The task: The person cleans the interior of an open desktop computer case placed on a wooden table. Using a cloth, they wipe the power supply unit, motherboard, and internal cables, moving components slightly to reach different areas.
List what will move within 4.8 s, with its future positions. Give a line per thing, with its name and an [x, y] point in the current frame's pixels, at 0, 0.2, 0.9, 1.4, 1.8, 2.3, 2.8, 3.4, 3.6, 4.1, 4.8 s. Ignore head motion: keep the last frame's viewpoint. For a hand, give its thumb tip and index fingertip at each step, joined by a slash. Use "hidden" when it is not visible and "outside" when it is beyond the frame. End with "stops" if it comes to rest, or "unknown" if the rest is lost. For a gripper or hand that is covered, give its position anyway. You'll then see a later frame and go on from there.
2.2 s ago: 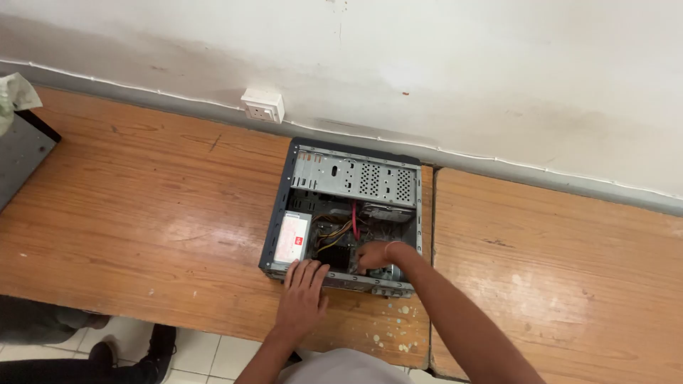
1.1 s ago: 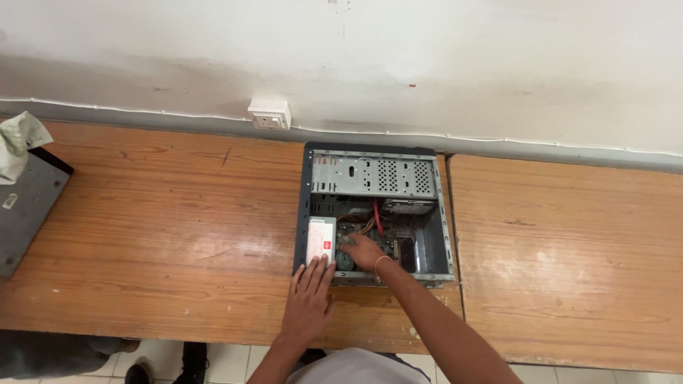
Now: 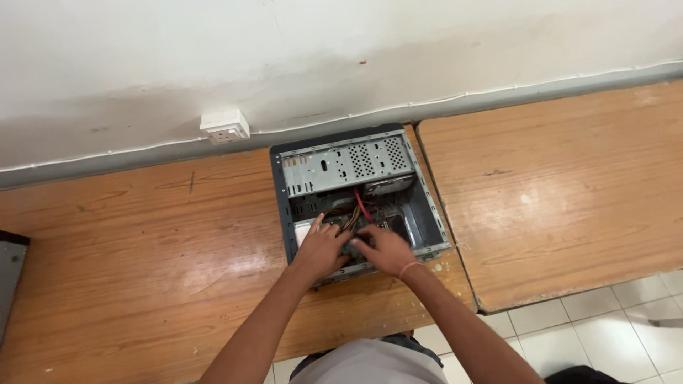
left hand: [345, 260]/[349, 231] [339, 251]/[353, 240] [352, 249]/[351, 235] [340, 242]/[349, 236] [341, 260]/[352, 252] [338, 246]/[344, 234] [338, 237]/[341, 229] [342, 263]/[347, 254] [338, 248]/[341, 233] [341, 260]/[339, 252] [349, 264]/[346, 249]
right hand: [355, 243]/[362, 234] [400, 238]/[406, 246] [406, 240]/[410, 250] stops

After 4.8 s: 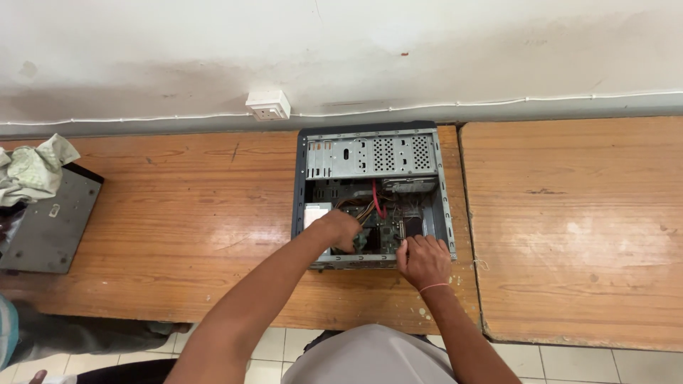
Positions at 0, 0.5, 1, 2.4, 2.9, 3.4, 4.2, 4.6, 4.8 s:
green cleaning cloth: [360, 239] [358, 219] [362, 244] [357, 221] [360, 241] [358, 236] [357, 227] [358, 247] [357, 223]
left hand: [348, 251]/[352, 237] [339, 222]/[361, 207] [342, 246]/[359, 240] [346, 229]/[350, 214] [342, 244]/[348, 237] [341, 236]/[348, 230] [345, 222]/[350, 218] [344, 246]/[348, 245] [343, 224]/[353, 217]

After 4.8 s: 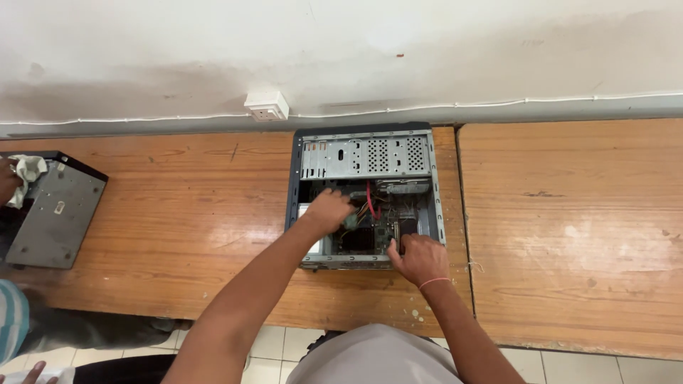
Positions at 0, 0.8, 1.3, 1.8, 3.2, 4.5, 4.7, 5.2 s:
green cleaning cloth: [350, 221] [348, 215] [350, 245] [349, 239] [324, 221] [320, 231] [322, 223] [321, 201]
left hand: [336, 221]/[346, 215] [335, 217]/[346, 210] [335, 247]/[340, 244] [332, 238]/[340, 234] [329, 243]/[316, 223] [326, 236]/[315, 219] [326, 231]/[316, 214] [324, 204]/[317, 192]

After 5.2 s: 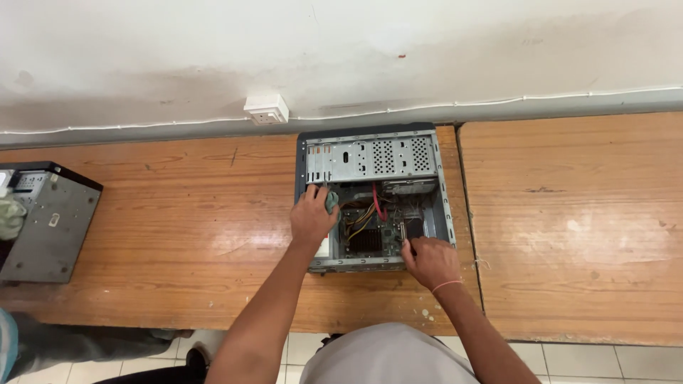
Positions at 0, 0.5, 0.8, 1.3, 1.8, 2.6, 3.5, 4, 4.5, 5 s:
green cleaning cloth: [331, 202] [334, 207] [332, 227] [331, 214] [340, 196] [327, 217] [352, 209] [344, 201] [329, 220] [376, 239]
left hand: [334, 204]/[326, 192] [339, 212]/[326, 198] [338, 230]/[327, 219] [338, 218]/[323, 208] [339, 204]/[333, 187] [348, 237]/[350, 233] [343, 224]/[353, 213] [338, 210]/[338, 191] [349, 237]/[349, 237] [378, 251]/[364, 242]

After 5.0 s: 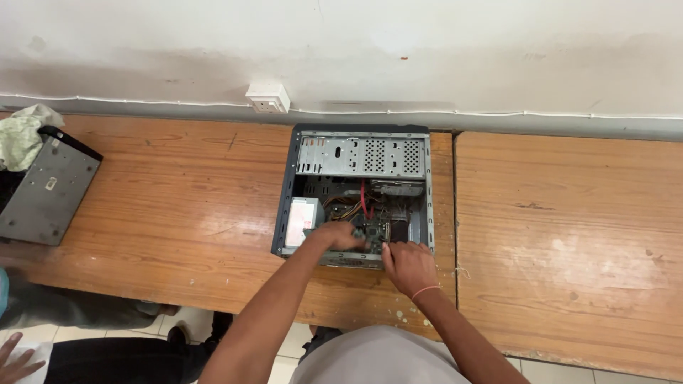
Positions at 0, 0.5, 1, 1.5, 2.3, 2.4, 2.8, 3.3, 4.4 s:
green cleaning cloth: [357, 237] [354, 250] [344, 248] [387, 244] [386, 243] [371, 241] [388, 240] [371, 237] hidden
left hand: [360, 249]/[349, 239] [364, 208]/[351, 215] [334, 214]/[333, 213] [329, 217]/[326, 220] [333, 223]/[329, 222] [333, 223]/[329, 222] [327, 215]/[321, 204] [325, 213]/[311, 192] [326, 209]/[314, 190]
right hand: [384, 247]/[392, 258] [353, 226]/[361, 219] [335, 241]/[360, 233] [378, 248]/[404, 246] [378, 249]/[390, 237] [364, 250]/[375, 238] [388, 246]/[391, 234] [370, 242]/[379, 232] [391, 240]/[392, 232]

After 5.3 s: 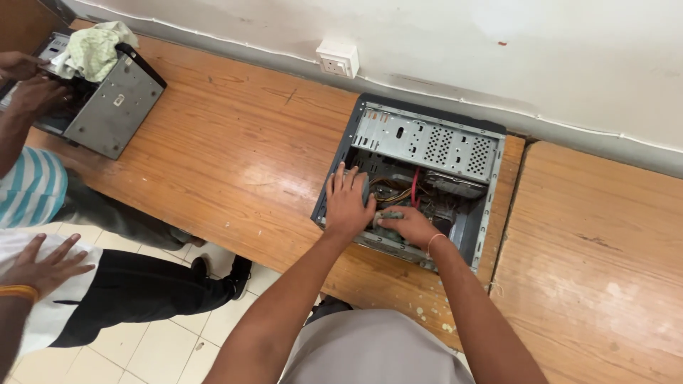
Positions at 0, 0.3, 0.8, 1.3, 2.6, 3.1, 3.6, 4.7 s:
green cleaning cloth: [388, 217] [421, 229] [394, 225] [397, 226] [447, 254] [465, 216] [455, 250] [451, 226]
left hand: [372, 195]/[363, 172] [370, 195]/[362, 173] [375, 195]/[366, 175] [378, 204]/[373, 184] [447, 263]/[450, 254] [467, 209]/[458, 200] [460, 254]/[459, 238] [460, 225]/[460, 221]
right hand: [382, 226]/[383, 221] [418, 240]/[431, 237] [388, 232]/[391, 225] [390, 238]/[396, 238] [416, 282]/[457, 257] [414, 286]/[454, 260] [415, 288]/[455, 260] [435, 304]/[444, 289]

